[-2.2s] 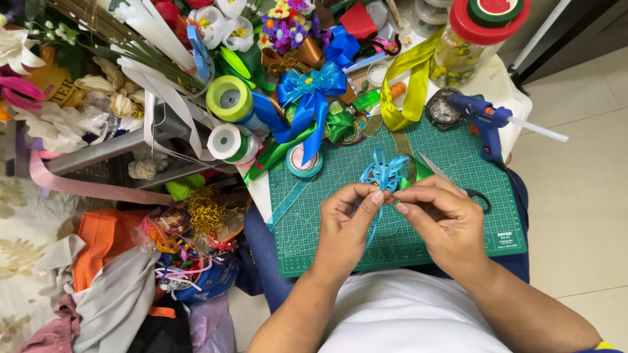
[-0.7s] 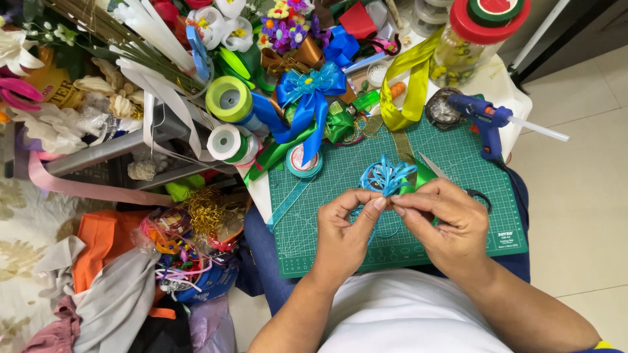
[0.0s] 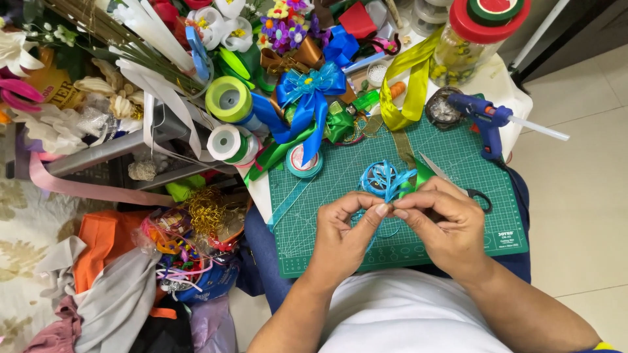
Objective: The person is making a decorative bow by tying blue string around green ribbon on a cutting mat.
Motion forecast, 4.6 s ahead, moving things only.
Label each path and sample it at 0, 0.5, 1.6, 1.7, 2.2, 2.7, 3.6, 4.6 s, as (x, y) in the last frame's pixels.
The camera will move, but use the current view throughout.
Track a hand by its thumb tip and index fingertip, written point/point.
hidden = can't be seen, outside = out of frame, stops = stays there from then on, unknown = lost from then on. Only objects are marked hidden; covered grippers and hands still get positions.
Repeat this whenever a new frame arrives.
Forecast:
light blue looped ribbon bow: (394, 184) (400, 188) (411, 188) (410, 185) (392, 181) (388, 182) stops
right hand: (396, 206)/(395, 203) (394, 209)/(397, 205) (404, 211)/(405, 211) (431, 232)/(432, 228) (510, 334)/(495, 323) (406, 215)/(409, 212) (401, 205)/(393, 203) (398, 206)/(390, 206)

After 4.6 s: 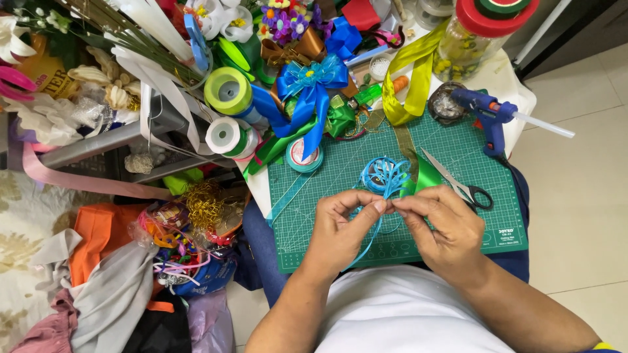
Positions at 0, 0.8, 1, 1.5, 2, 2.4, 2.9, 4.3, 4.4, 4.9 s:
light blue looped ribbon bow: (390, 181) (394, 182) (399, 185) (403, 187) (400, 186) (401, 189) (399, 187) (406, 191) (405, 191) (401, 192)
left hand: (386, 204)/(391, 203) (386, 205)/(390, 206) (389, 207)/(392, 208) (391, 208)/(395, 210) (385, 208)/(389, 212) (386, 211)/(389, 215) (385, 207)/(387, 212) (395, 212)/(399, 217) (394, 212)/(398, 218) (394, 213)/(396, 214)
right hand: (401, 202)/(393, 202) (400, 202)/(400, 202) (400, 203)/(401, 206) (402, 207)/(402, 212) (404, 205)/(402, 215) (402, 208)/(403, 219) (403, 210)/(405, 201) (487, 215)/(484, 215) (478, 209)/(476, 210) (412, 205)/(412, 208)

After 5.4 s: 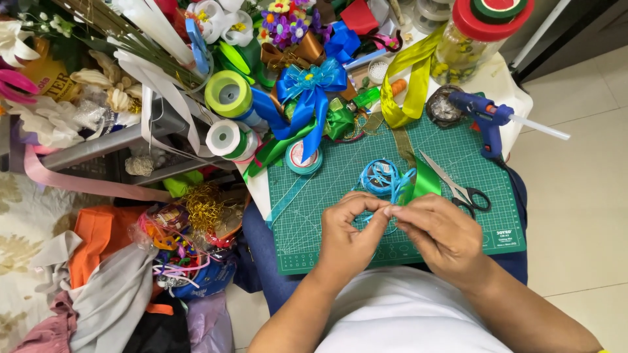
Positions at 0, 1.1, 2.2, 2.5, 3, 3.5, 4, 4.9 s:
light blue looped ribbon bow: (397, 187) (380, 177) (350, 189) (342, 185) (335, 178) (334, 177) (338, 174) (346, 176)
black-handled scissors: (457, 189) (457, 189) (457, 189) (457, 189) (459, 189) (471, 213) (398, 254) (383, 240)
thin gold wire: hidden (403, 234) (380, 232) (383, 233) stops
left hand: (388, 207)/(391, 209) (376, 195)/(376, 199) (343, 204)/(344, 202) (335, 200)/(336, 199) (330, 194)/(331, 193) (331, 194)/(332, 190) (333, 195)/(335, 191) (342, 192)/(344, 192)
right hand: (399, 218)/(393, 212) (452, 321)/(442, 310) (387, 214)/(389, 202) (406, 214)/(407, 197) (478, 210)/(483, 193) (491, 236)/(497, 226) (423, 271)/(410, 285) (398, 254)/(393, 272)

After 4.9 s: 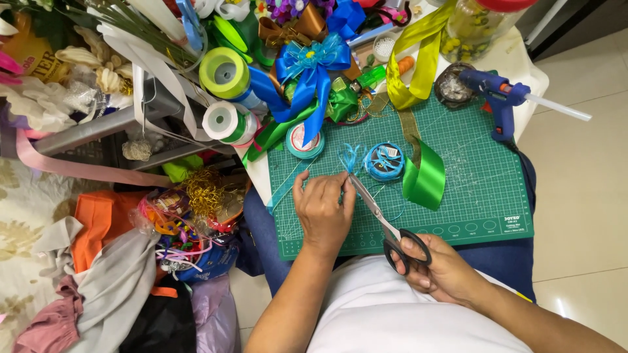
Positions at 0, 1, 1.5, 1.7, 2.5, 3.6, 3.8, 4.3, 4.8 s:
light blue looped ribbon bow: (349, 160) (322, 150) (341, 157) (362, 171) (387, 170) (366, 132) stops
black-handled scissors: (389, 229) (469, 184) (457, 180) (463, 182) stops
thin light blue ribbon strand: (365, 200) (365, 200) (365, 200) (365, 200) (365, 200) (365, 200) (365, 200) (365, 200) (357, 178)
left hand: (344, 177)/(347, 177) (320, 166)/(326, 165) (339, 172)/(343, 176) (359, 181)/(362, 181) (373, 195)/(366, 165) (334, 161)/(333, 145) (339, 173)/(339, 162) (341, 181)/(343, 177) (348, 180)/(350, 179)
right hand: (402, 241)/(396, 259) (470, 204)/(481, 201) (457, 197)/(464, 186) (415, 197)/(415, 175) (400, 166)/(402, 169) (413, 156)/(407, 147) (396, 175)/(393, 148) (382, 176)/(381, 143) (360, 191)/(361, 185)

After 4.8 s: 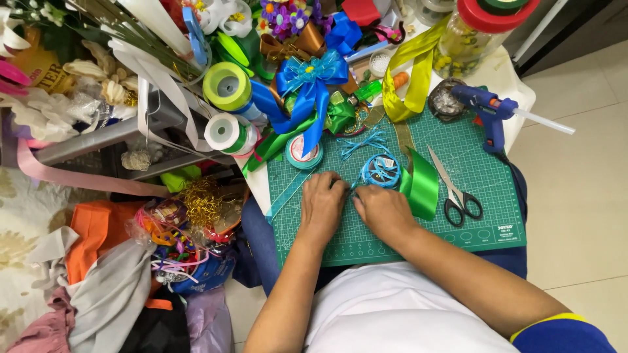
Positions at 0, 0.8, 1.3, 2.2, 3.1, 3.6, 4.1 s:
thin gold wire: (383, 224) (379, 215) (382, 220) (406, 182) hidden hidden hidden
thin light blue ribbon strand: (353, 188) (357, 205) (358, 204) (358, 190) (372, 213) (318, 192) (238, 222)
left hand: (345, 191)/(346, 190) (350, 190)/(350, 192) (344, 192)/(347, 194) (382, 212)/(383, 211) (368, 225)/(364, 226) (299, 207)/(292, 190) (203, 235)/(180, 208)
right hand: (357, 201)/(358, 196) (376, 196)/(374, 195) (388, 203)/(385, 205) (444, 164)/(449, 168) (417, 140)/(418, 138) (374, 191)/(366, 163) (374, 189)/(369, 155)

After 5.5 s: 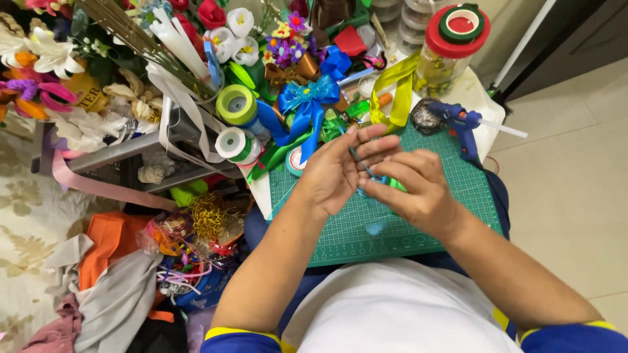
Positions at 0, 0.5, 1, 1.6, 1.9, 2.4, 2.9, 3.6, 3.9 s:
thin light blue ribbon strand: (363, 167) (370, 187) (365, 143) (359, 162) (344, 160) (324, 156) (329, 168) (328, 175) (334, 154)
left hand: (353, 128)/(384, 126) (375, 141)/(392, 157) (351, 144)/(360, 163) (362, 166)/(379, 176) (313, 129)/(334, 99) (261, 116)/(270, 75) (276, 121)/(277, 83) (269, 121)/(276, 92) (268, 129)/(271, 98)
right hand: (370, 188)/(365, 183) (373, 153)/(354, 143) (389, 130)/(379, 131) (378, 134)/(368, 135) (370, 160)/(363, 155) (369, 181)/(360, 176) (362, 191)/(351, 186) (362, 204)/(349, 205) (376, 178)/(365, 174)

